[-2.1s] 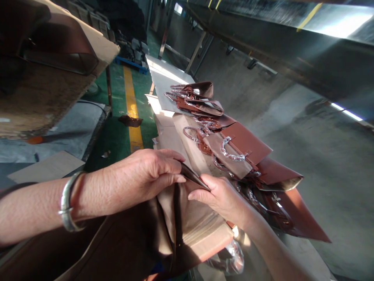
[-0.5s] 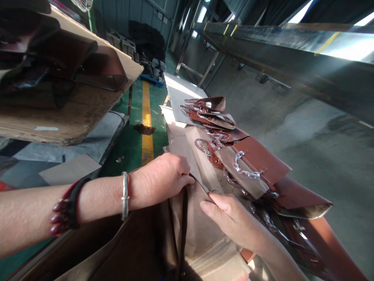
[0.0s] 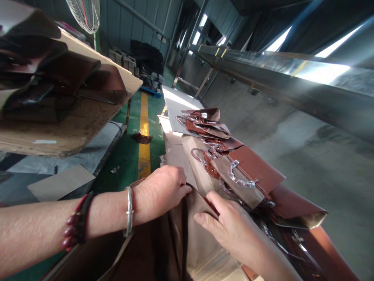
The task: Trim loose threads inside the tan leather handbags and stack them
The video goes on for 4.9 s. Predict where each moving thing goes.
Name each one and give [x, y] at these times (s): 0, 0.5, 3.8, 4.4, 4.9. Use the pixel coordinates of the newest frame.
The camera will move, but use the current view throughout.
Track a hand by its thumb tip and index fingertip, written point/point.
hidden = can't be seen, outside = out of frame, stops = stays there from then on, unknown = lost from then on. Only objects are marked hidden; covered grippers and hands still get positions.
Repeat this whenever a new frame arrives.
brown leather handbag with tan lining: [164, 248] [171, 243] [189, 225] [190, 221] [190, 224]
left hand: [188, 187]/[179, 191] [178, 192]/[174, 197] [193, 176]/[190, 174] [190, 174]/[185, 172] [188, 176]/[180, 176]
right hand: [195, 212]/[209, 216] [191, 197]/[200, 213] [217, 204]/[223, 209] [205, 195]/[212, 190] [194, 178]/[197, 187]

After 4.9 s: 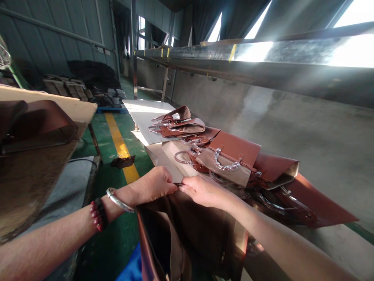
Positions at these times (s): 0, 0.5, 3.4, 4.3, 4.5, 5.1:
brown leather handbag with tan lining: [190, 237] [185, 243] outside outside outside outside
left hand: [173, 188]/[164, 193] [173, 190]/[163, 199] outside [139, 266]/[158, 251] [138, 270]/[153, 252] [142, 262]/[154, 252]
right hand: [181, 188]/[187, 194] [178, 191]/[185, 194] outside [157, 252]/[157, 270] [154, 251]/[155, 263] [153, 252]/[155, 263]

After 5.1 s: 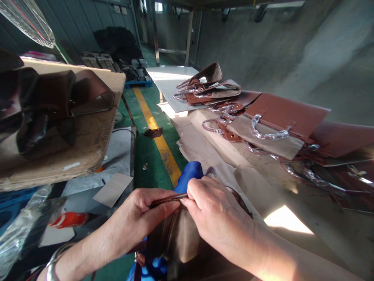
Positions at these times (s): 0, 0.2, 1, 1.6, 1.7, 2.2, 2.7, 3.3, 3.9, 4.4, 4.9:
brown leather handbag with tan lining: [184, 248] [188, 248] [191, 250] [192, 252] [191, 252] [193, 244] [196, 247] [202, 252] [199, 256] [197, 255] [195, 254]
left hand: [183, 202]/[190, 199] [184, 207]/[187, 204] [183, 201]/[185, 204] [183, 203]/[187, 201] [183, 202]/[188, 197] [184, 201]/[187, 197] [193, 213]/[190, 216] [192, 206]/[189, 217] [191, 205]/[178, 214] [190, 202]/[180, 209] [190, 201]/[175, 210]
right hand: [189, 198]/[192, 206] [190, 197]/[193, 204] [196, 198]/[199, 204] [198, 197]/[196, 198] [197, 199]/[197, 206] [194, 191]/[196, 201] [191, 192]/[192, 199] [206, 202]/[207, 196] [205, 201]/[202, 192] [205, 202]/[202, 190] [201, 199]/[209, 202]

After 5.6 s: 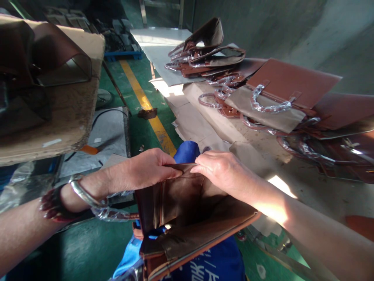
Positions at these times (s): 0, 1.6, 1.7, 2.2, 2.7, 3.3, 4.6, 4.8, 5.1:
brown leather handbag with tan lining: [187, 217] [196, 213] [195, 208] [193, 211] [189, 218] [189, 228] [183, 213] [185, 191] [189, 208]
left hand: [182, 176]/[168, 185] [210, 199]/[196, 199] [207, 192]/[204, 196] [213, 180]/[201, 188] [205, 182]/[200, 191] [206, 185]/[208, 193] [198, 164]/[197, 170] [186, 140]/[188, 147] [190, 166]/[186, 154]
right hand: [193, 167]/[204, 174] [205, 174]/[211, 185] [205, 174]/[210, 183] [227, 174]/[229, 182] [220, 176]/[225, 184] [220, 172]/[226, 179] [205, 145]/[213, 155] [186, 112]/[196, 120] [171, 130]/[184, 137]

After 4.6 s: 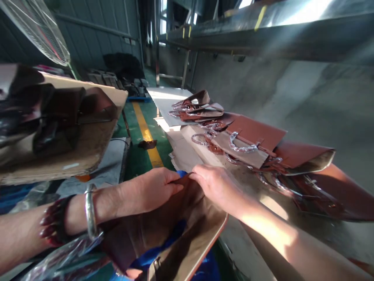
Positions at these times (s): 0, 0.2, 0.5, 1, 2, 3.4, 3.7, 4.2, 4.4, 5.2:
brown leather handbag with tan lining: [169, 228] [173, 208] [175, 220] [183, 190] [166, 208] [158, 215] [163, 220] [155, 225] stops
left hand: [184, 186]/[184, 192] [177, 168]/[178, 173] [178, 185]/[176, 178] [184, 165]/[185, 170] [171, 189]/[167, 194] [164, 183]/[152, 195] [170, 190]/[160, 203] [167, 189]/[160, 205] [168, 188]/[161, 202] [165, 187]/[158, 200]
right hand: [191, 173]/[196, 181] [179, 150]/[185, 155] [168, 161]/[176, 166] [176, 162]/[182, 165] [182, 175]/[189, 178] [203, 242]/[209, 241] [210, 228]/[206, 224] [177, 189]/[172, 186] [177, 186]/[173, 182] [178, 183]/[175, 187]

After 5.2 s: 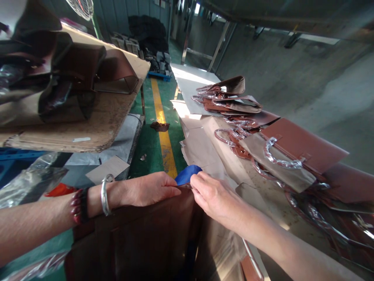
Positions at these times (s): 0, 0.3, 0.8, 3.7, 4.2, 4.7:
brown leather handbag with tan lining: [167, 238] [163, 243] [164, 243] [197, 246] [194, 243] [181, 259]
left hand: [184, 193]/[173, 206] [182, 195]/[171, 206] [184, 198]/[172, 209] [207, 211]/[200, 222] [206, 205]/[196, 215] [198, 200]/[193, 208]
right hand: [197, 189]/[194, 193] [194, 198]/[192, 194] [195, 200]/[199, 207] [242, 214]/[227, 203] [218, 201]/[218, 204] [203, 199]/[210, 199]

